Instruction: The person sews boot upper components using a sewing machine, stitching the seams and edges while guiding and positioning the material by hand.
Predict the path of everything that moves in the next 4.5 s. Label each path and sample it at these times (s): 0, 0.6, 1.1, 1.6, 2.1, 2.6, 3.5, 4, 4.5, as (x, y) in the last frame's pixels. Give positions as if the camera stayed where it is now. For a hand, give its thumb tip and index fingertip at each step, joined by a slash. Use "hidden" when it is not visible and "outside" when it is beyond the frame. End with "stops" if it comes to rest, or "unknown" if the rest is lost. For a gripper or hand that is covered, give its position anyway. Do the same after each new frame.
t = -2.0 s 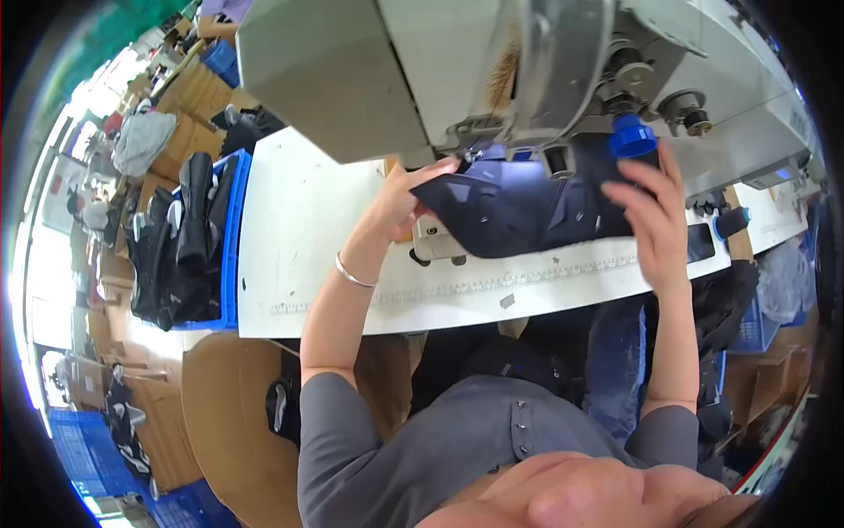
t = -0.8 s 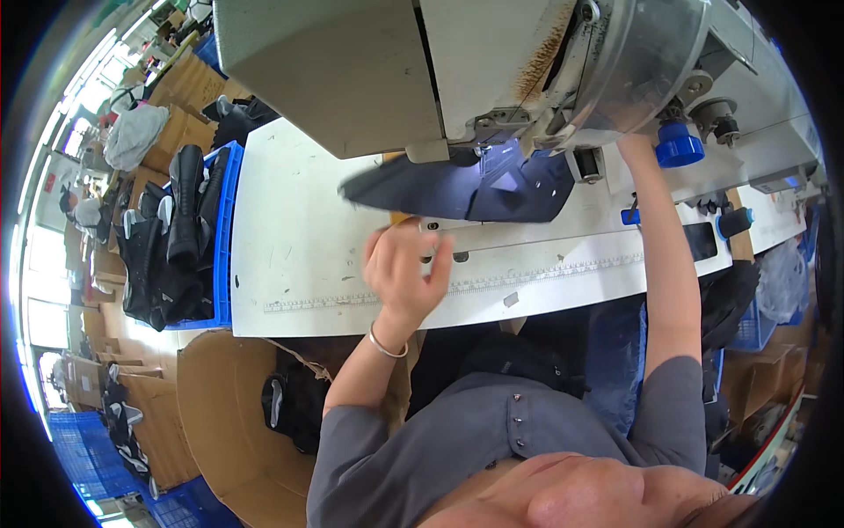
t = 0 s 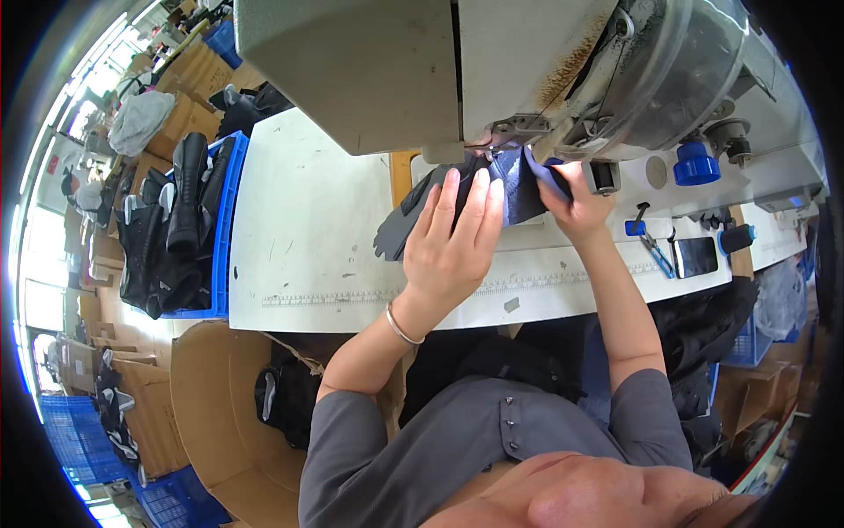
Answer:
black boot upper: (481, 195) (486, 192) (487, 188) (490, 188) (491, 186) (492, 167) (369, 136) (259, 220) (208, 477)
left hand: (484, 209)/(494, 185) (484, 203)/(488, 184) (481, 196)/(485, 179) (476, 193)/(481, 180) (474, 182)/(481, 170) (482, 182)/(488, 170) (329, 167)/(327, 158) (252, 267)/(252, 260) (290, 308)/(301, 293)
right hand: (537, 178)/(552, 157) (549, 169)/(559, 151) (539, 174)/(560, 158) (529, 186)/(556, 163) (528, 174)/(548, 164) (546, 147)/(545, 146) (590, 172)/(584, 155) (595, 247)/(589, 234) (711, 380)/(731, 382)

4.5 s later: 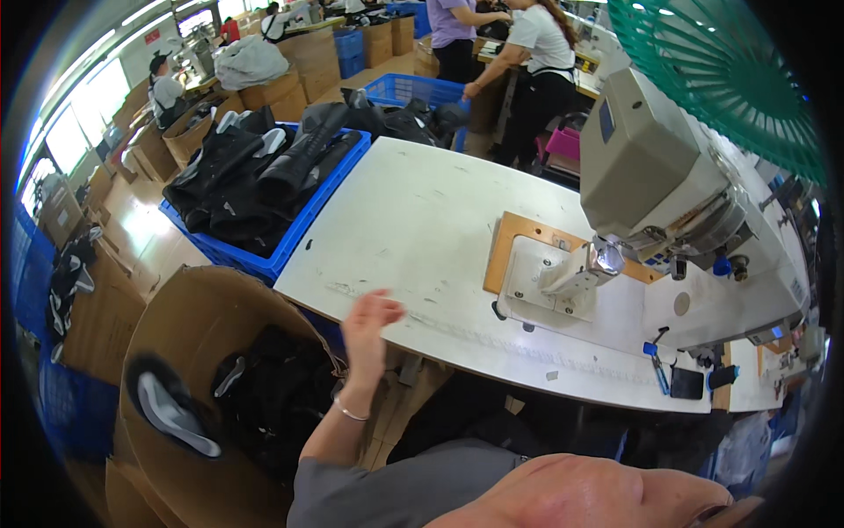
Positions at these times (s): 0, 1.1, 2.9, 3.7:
black boot upper: hidden outside hidden (535, 383)
left hand: (376, 298)/(389, 292) (498, 341)/(498, 337) (580, 408)/(588, 386) (500, 421)/(481, 388)

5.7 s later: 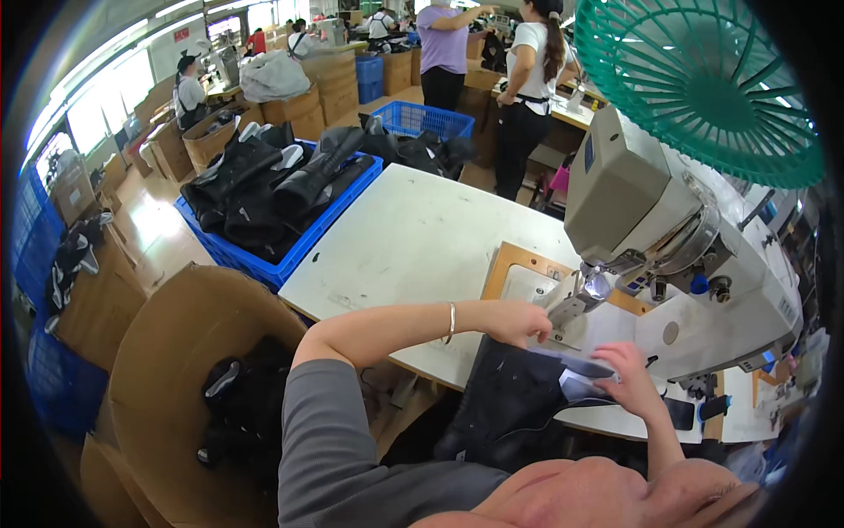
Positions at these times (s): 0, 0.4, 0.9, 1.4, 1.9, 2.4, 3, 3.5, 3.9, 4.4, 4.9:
black boot upper: (514, 399) (509, 398) (504, 401) (492, 421) (498, 422) (491, 428) (497, 424) (501, 427) (508, 397) (533, 364) (527, 361)
left hand: (524, 349)/(532, 341) (548, 359)/(537, 366) (537, 360)/(531, 369) (526, 374)/(518, 369) (519, 378)/(516, 375) (528, 374)/(521, 367) (523, 378)/(515, 369) (526, 380)/(510, 370) (552, 349)/(543, 342) (564, 295)/(554, 298) (572, 275)/(571, 278)
right hand: (596, 382)/(595, 362) (557, 376)/(561, 357) (552, 371)/(550, 356) (489, 402)/(490, 395) (539, 385)/(552, 362) (494, 409)/(500, 401) (551, 396)/(534, 369) (573, 398)/(582, 390) (579, 359)/(596, 356) (599, 307)/(607, 301) (599, 287)/(594, 281)

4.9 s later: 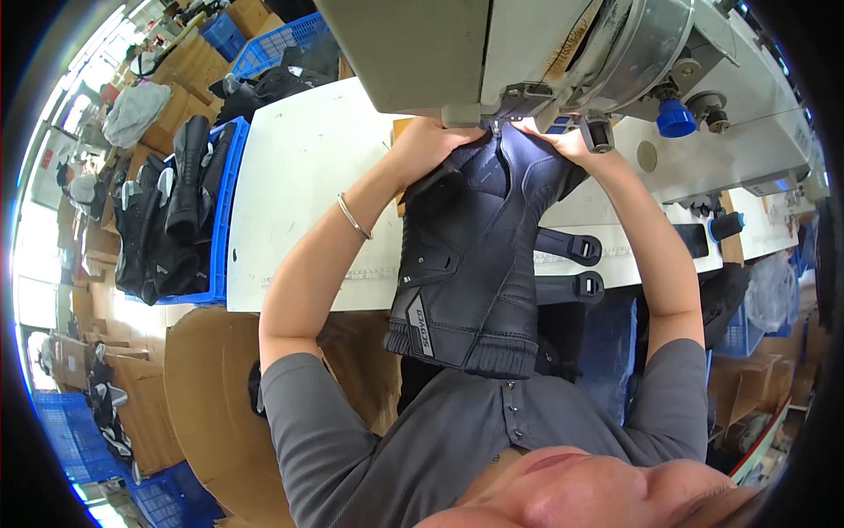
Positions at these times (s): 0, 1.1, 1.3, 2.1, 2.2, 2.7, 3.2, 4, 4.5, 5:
black boot upper: (475, 251) (457, 236) (451, 235) (430, 225) (420, 213) (429, 214) (430, 225) (414, 220) (417, 226) (423, 230)
left hand: (478, 132)/(481, 134) (474, 115)/(477, 97) (471, 116)/(475, 94) (441, 170)/(443, 143) (441, 155)/(445, 129) (432, 108)/(436, 93) unknown
right hand: (529, 124)/(521, 119) (524, 121)/(527, 109) (531, 122)/(535, 111) (519, 189)/(506, 144) (517, 191)/(502, 145) (531, 181)/(531, 136) (536, 204)/(492, 163) (508, 196)/(485, 165) (507, 198)/(486, 164) (507, 188)/(490, 163)

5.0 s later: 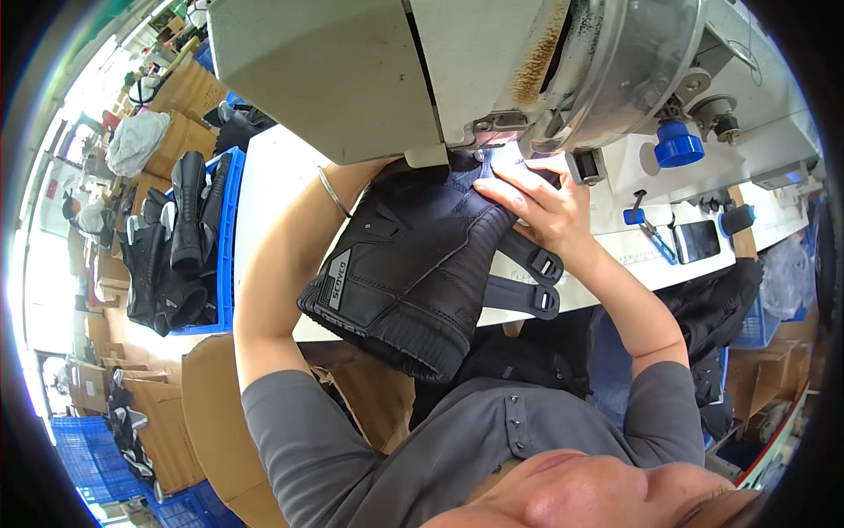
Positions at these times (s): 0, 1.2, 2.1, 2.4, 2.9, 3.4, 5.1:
black boot upper: (415, 261) (413, 258) (423, 259) (426, 260) (435, 257) (442, 259) (553, 241)
right hand: (500, 210)/(479, 187) (495, 207)/(481, 191) (508, 211)/(477, 188) (516, 204)/(488, 180) (517, 194)/(493, 171) (515, 201)/(484, 173) (688, 263)/(679, 229)

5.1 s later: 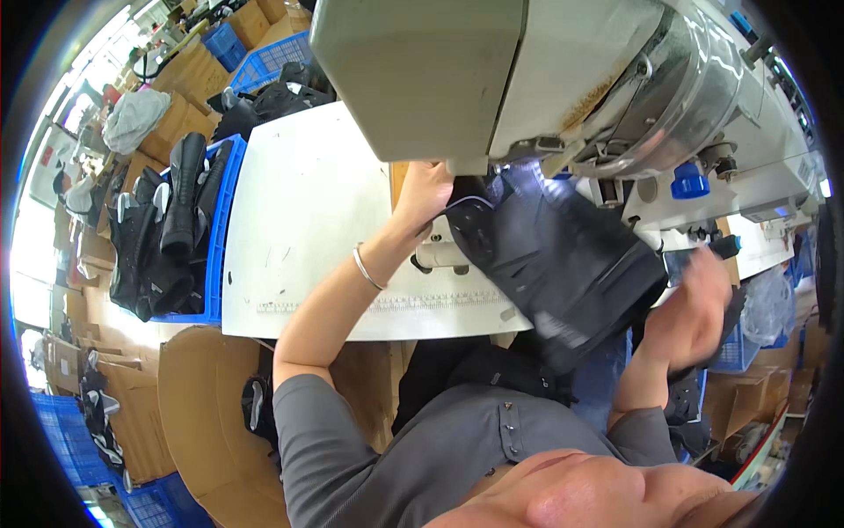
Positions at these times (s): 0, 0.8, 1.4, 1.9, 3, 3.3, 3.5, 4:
black boot upper: (554, 257) (548, 214) (511, 211) (492, 207) stops
left hand: (475, 160)/(476, 155) (463, 177)/(457, 152) (468, 214)/(460, 213) (472, 218)/(493, 192) (480, 214)/(492, 196) (477, 211)/(492, 193) (475, 212)/(491, 193) (470, 206)/(485, 190)
right hand: (681, 283)/(675, 253) (620, 232)/(620, 211) (616, 178)/(621, 162) (540, 203)/(552, 174) (567, 190)/(559, 171) (568, 190)/(559, 171) (555, 195)/(558, 173) (550, 195)/(554, 178)

